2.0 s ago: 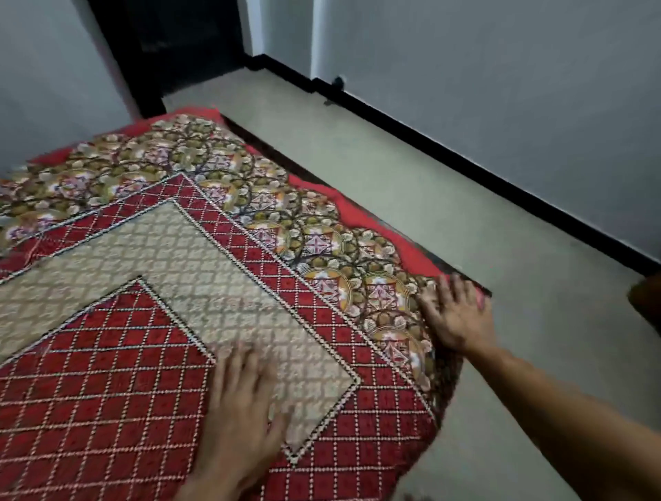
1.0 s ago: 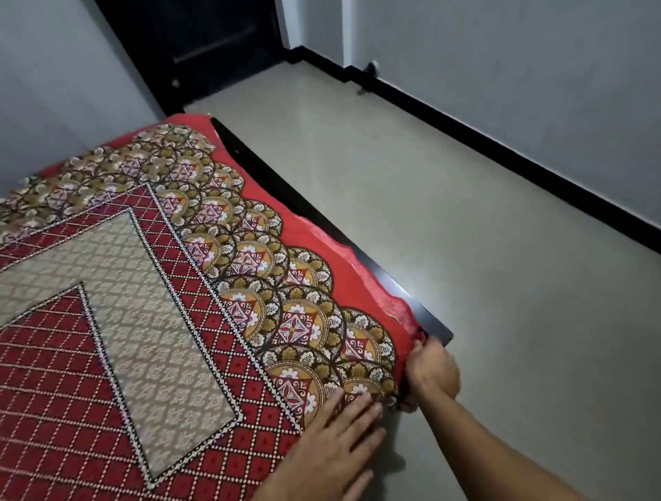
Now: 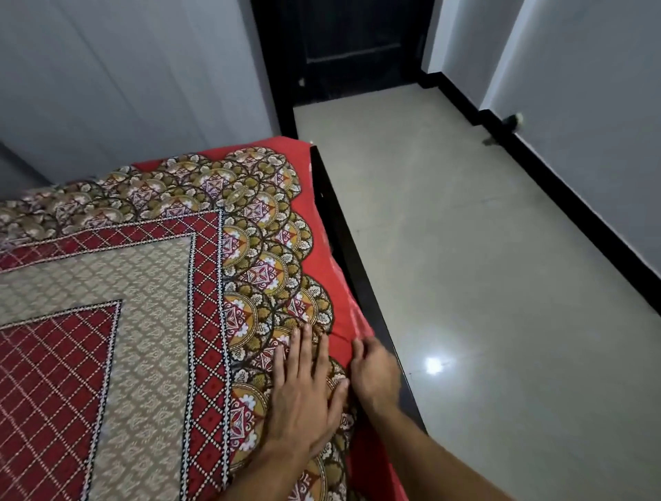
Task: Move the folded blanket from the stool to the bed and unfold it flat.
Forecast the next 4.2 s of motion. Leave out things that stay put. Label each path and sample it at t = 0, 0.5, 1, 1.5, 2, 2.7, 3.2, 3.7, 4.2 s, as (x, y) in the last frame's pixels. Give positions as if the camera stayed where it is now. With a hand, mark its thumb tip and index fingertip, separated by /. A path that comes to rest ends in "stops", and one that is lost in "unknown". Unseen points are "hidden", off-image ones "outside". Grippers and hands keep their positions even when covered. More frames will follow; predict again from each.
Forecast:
red patterned blanket: (155, 331) (133, 350) (136, 346) (145, 311) (154, 266) (164, 229) (168, 217) (168, 206) (158, 205)
left hand: (340, 376)/(319, 337) (368, 404)/(340, 355) (343, 330)/(314, 300) (327, 306)/(292, 287) (323, 246)/(293, 232) (313, 208)/(286, 200) (307, 203)/(281, 188) (310, 183)/(289, 164) (289, 156)/(269, 143)
right hand: (361, 336)/(363, 343) (354, 316)/(356, 331) (338, 244)/(340, 253) (319, 227)/(323, 239) (301, 194)/(304, 208) (294, 144)/(298, 155) (301, 147)/(305, 155) (288, 132)/(291, 127) (262, 133)/(268, 139)

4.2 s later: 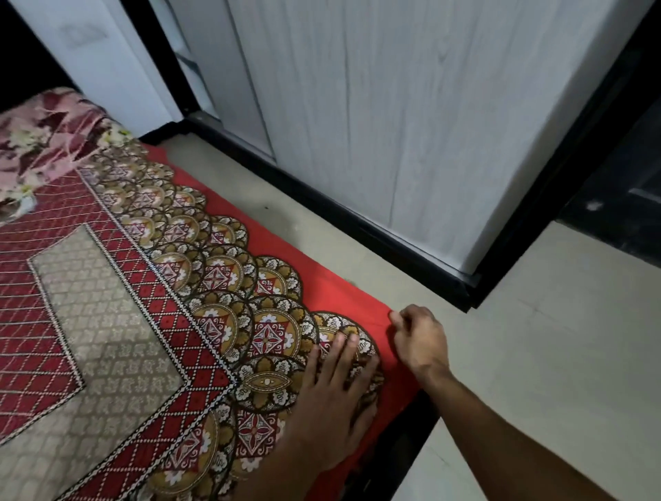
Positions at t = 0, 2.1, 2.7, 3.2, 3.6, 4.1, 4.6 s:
red patterned blanket: (145, 351) (74, 461) (74, 461) (74, 461) (74, 461) (74, 461) (58, 275)

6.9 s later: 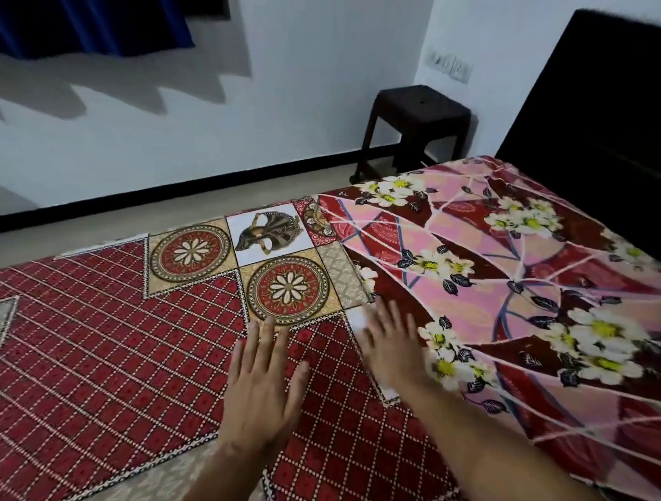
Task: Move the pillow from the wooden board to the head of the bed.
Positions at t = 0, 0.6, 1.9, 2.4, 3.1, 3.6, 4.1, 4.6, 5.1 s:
left hand: (300, 359)/(280, 322) (291, 302)/(270, 271) unknown
right hand: (355, 331)/(364, 301) (276, 314)/(276, 286) unknown

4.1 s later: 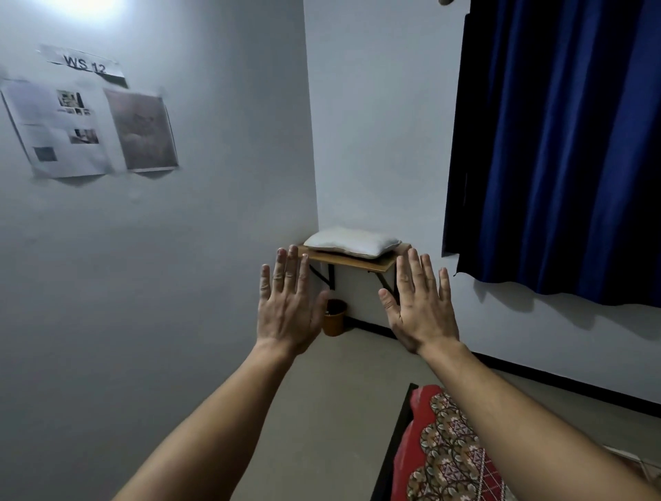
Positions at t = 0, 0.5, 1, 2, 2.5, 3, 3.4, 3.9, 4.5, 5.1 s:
left hand: (322, 292)/(298, 257) (282, 279)/(259, 247) (253, 260)/(238, 233) (268, 234)/(260, 217) (313, 213)/(303, 200) (329, 211)/(320, 200) (333, 204)/(325, 196) (338, 207)/(328, 204) (336, 222)/(325, 226) (331, 235)/(321, 243)
right hand: (385, 289)/(405, 253) (339, 275)/(356, 242) (297, 257)/(316, 232) (302, 234)/(317, 217) (341, 214)/(351, 200) (354, 210)/(363, 199) (360, 204)/(368, 194) (368, 207)/(375, 199) (363, 210)/(367, 204) (356, 224)/(359, 223)

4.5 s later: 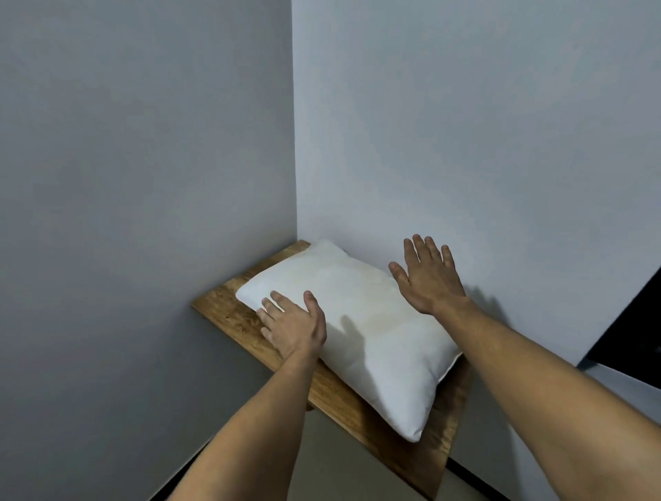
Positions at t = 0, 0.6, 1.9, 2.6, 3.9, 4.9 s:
white pillow: (356, 325) (351, 330) (364, 344) (407, 354) outside hidden
left hand: (305, 293)/(271, 293) (294, 308)/(265, 324) (297, 305)/(284, 317) (328, 264)/(315, 274) outside unknown
right hand: (396, 263)/(410, 240) (370, 272)/(379, 264) (372, 298)/(398, 283) (434, 278)/(479, 274) unknown

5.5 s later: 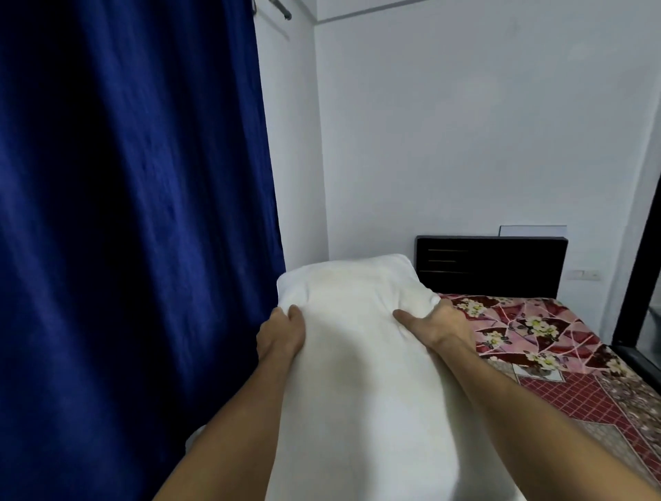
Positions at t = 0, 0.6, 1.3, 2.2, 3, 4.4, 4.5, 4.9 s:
white pillow: (367, 382) (367, 344) (342, 314) (362, 288) (403, 267) (429, 245) (432, 243) (444, 238)
left hand: (290, 307)/(282, 316) (305, 278)/(298, 286) (303, 256)/(300, 264) (335, 243)/(333, 249) (379, 229)/(376, 235) (421, 214)/(421, 219) (426, 213)/(425, 218) (442, 208)/(442, 213)
right hand: (397, 311)/(440, 310) (408, 269)/(433, 287) (390, 256)/(406, 270) (403, 243)/(416, 255) (441, 230)/(452, 242) (459, 217)/(468, 227) (464, 217)/(471, 226) (475, 216)/(483, 226)

